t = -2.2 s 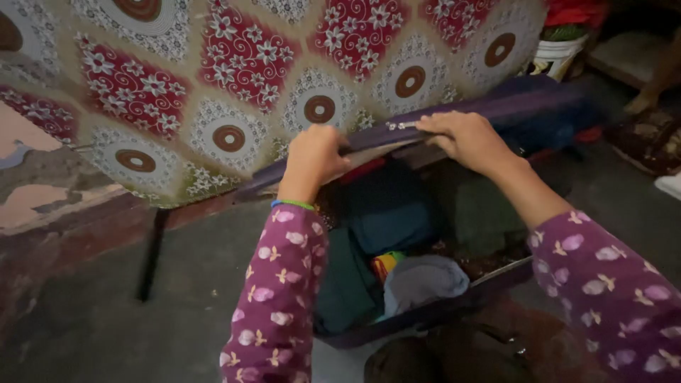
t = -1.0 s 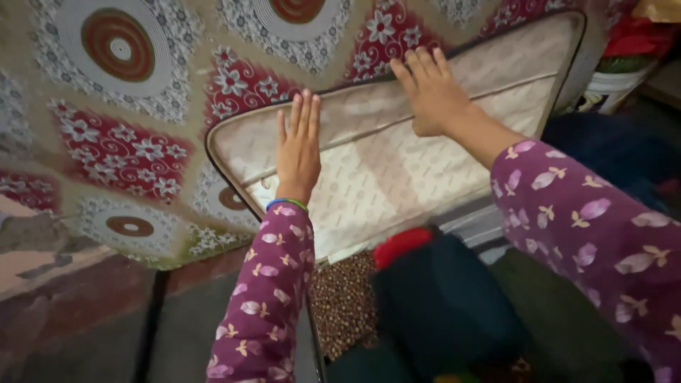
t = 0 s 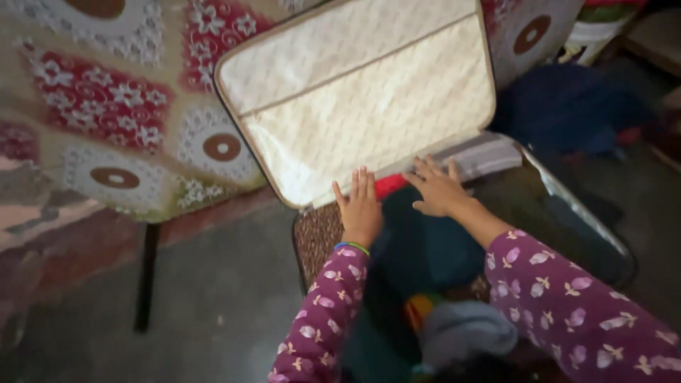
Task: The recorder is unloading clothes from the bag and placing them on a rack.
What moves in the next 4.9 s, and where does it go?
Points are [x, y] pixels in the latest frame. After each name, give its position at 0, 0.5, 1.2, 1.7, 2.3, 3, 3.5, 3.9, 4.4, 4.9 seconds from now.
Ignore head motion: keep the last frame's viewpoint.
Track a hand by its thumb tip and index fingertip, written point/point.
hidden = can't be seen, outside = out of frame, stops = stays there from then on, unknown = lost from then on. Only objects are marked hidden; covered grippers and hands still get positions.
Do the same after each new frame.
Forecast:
folded dark teal garment: [428, 247] [428, 247] [415, 231] [414, 226] [418, 227] [463, 244] [457, 264] [475, 342] outside [465, 344]
left hand: [379, 204]/[369, 172] [401, 258]/[388, 227] [395, 266]/[390, 240] [437, 272]/[392, 233] [413, 254]/[411, 224] [447, 257]/[422, 222] [376, 238]/[391, 232] [403, 269]/[402, 254] [410, 305]/[404, 288] [403, 300]/[397, 290]
right hand: [416, 208]/[406, 173] [424, 250]/[428, 220] [445, 243]/[453, 246] [428, 226]/[447, 219] [467, 232]/[447, 224] [466, 236]/[456, 221] [503, 227]/[474, 221] [559, 241]/[489, 247] [517, 317]/[498, 320] [490, 303]/[485, 278]

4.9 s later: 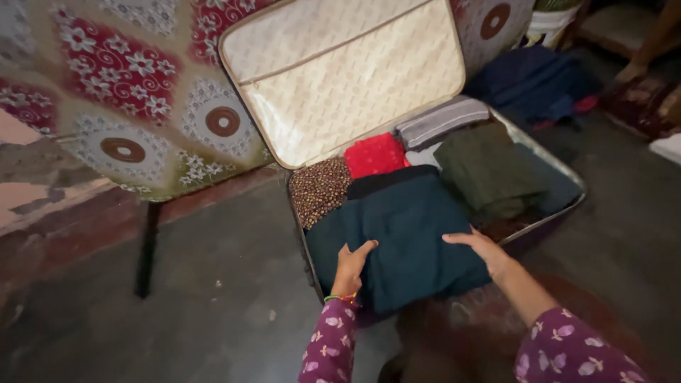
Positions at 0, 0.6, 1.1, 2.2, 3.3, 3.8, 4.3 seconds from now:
folded dark teal garment: [415, 240] [403, 124] hidden hidden hidden hidden hidden
left hand: [375, 242]/[370, 237] [351, 200]/[351, 196] outside/[166, 32] unknown
right hand: [447, 236]/[446, 222] [456, 195]/[449, 179] outside unknown

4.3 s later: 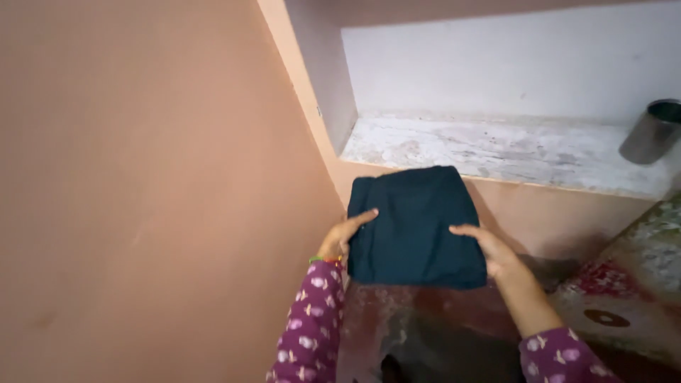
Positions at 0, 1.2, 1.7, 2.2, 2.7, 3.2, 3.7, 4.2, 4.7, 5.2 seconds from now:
folded dark teal garment: [415, 228] [334, 108] [339, 108] [325, 109] [325, 109] [325, 109] [325, 109] [325, 109] hidden hidden
left hand: [376, 212]/[380, 217] [369, 153]/[354, 135] [377, 166]/[363, 148] [371, 161]/[360, 144] [376, 165]/[365, 149] [377, 173]/[364, 157] [422, 177]/[412, 157] [503, 252]/[508, 220] outside outside
right hand: [452, 229]/[442, 228] [373, 172]/[394, 141] [368, 174]/[380, 149] [378, 170]/[391, 149] [386, 172]/[401, 153] [398, 177]/[404, 160] [422, 184]/[426, 165] [498, 259]/[518, 241] outside outside

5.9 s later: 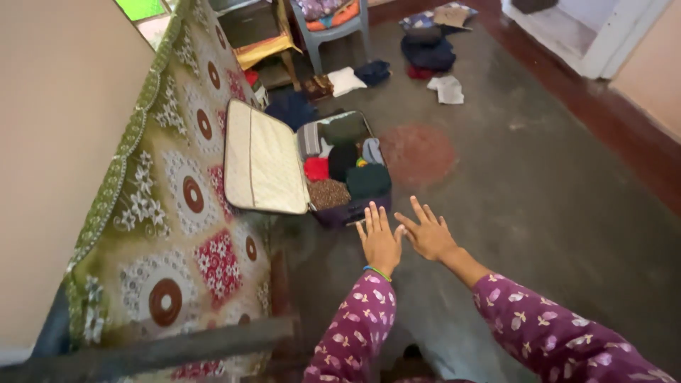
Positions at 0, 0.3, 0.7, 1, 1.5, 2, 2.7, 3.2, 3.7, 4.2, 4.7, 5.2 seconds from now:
folded dark green garment: [368, 181] [368, 181] [368, 181] [368, 181] [368, 181] [368, 181] [368, 181] [368, 181] [368, 181] [359, 197] [355, 158] [356, 115]
left hand: [402, 226]/[379, 207] [396, 203]/[375, 187] [394, 173]/[373, 159] [386, 152]/[365, 140] [357, 119]/[338, 109] [341, 96]/[325, 89] [350, 108]/[330, 109] [352, 147]/[334, 148] [349, 186]/[334, 186] [351, 188]/[336, 191] [339, 153]/[321, 160] [314, 112]/[326, 113]
right hand: [403, 234]/[397, 214] [398, 209]/[390, 192] [395, 176]/[387, 161] [389, 158]/[380, 144] [361, 126]/[353, 115] [345, 101]/[338, 91] [353, 110]/[345, 105] [360, 151]/[348, 143] [352, 189]/[343, 175] [355, 190]/[344, 186] [354, 136]/[350, 136] [366, 74]/[361, 88]

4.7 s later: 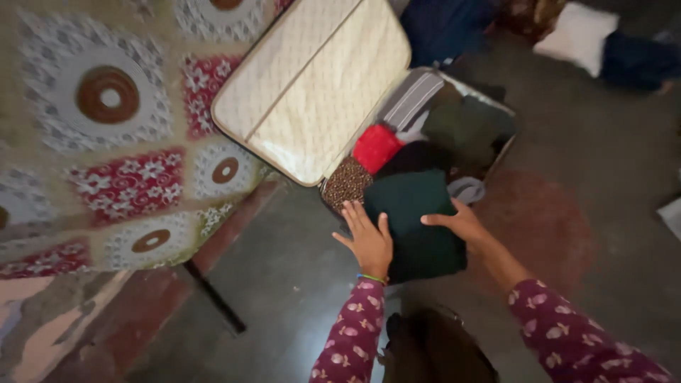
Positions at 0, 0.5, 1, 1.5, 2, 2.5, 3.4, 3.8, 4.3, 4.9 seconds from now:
folded dark green garment: [415, 226] [454, 214] [457, 240] [420, 244] [295, 349] outside outside outside outside outside
left hand: [385, 215]/[356, 201] [356, 174]/[394, 175] [360, 216]/[386, 208] [317, 253]/[334, 236] outside/[224, 369] outside outside outside outside outside
right hand: [425, 219]/[431, 201] [521, 203]/[491, 199] [543, 199]/[503, 209] [487, 166]/[455, 179] [309, 248]/[294, 271] outside outside outside outside outside

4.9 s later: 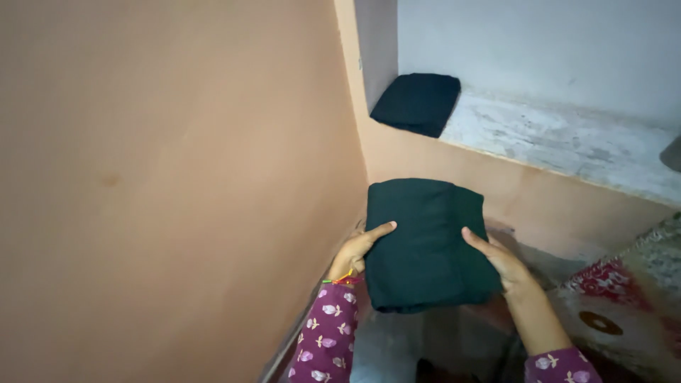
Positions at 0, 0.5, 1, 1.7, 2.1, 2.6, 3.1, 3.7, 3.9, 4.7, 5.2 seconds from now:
folded dark green garment: [429, 245] [353, 96] [354, 46] [364, 28] [362, 19] [377, 49] [379, 49] [380, 50] [380, 53] [316, 9] [316, 9]
left hand: [394, 224]/[397, 222] [383, 178]/[381, 184] [396, 152]/[394, 159] [399, 122]/[387, 106] [398, 134]/[394, 117] [400, 141]/[396, 125] [403, 136]/[396, 120] [400, 128]/[393, 111] [402, 130]/[397, 114] [408, 142]/[402, 128] [419, 163]/[412, 143]
right hand: [467, 231]/[459, 228] [447, 179]/[440, 189] [452, 151]/[455, 165] [424, 121]/[442, 126] [407, 108]/[422, 85] [396, 126]/[400, 110] [400, 128]/[414, 104] [403, 129]/[435, 118] [408, 137]/[439, 124] [419, 151]/[442, 130] [425, 173]/[448, 150]

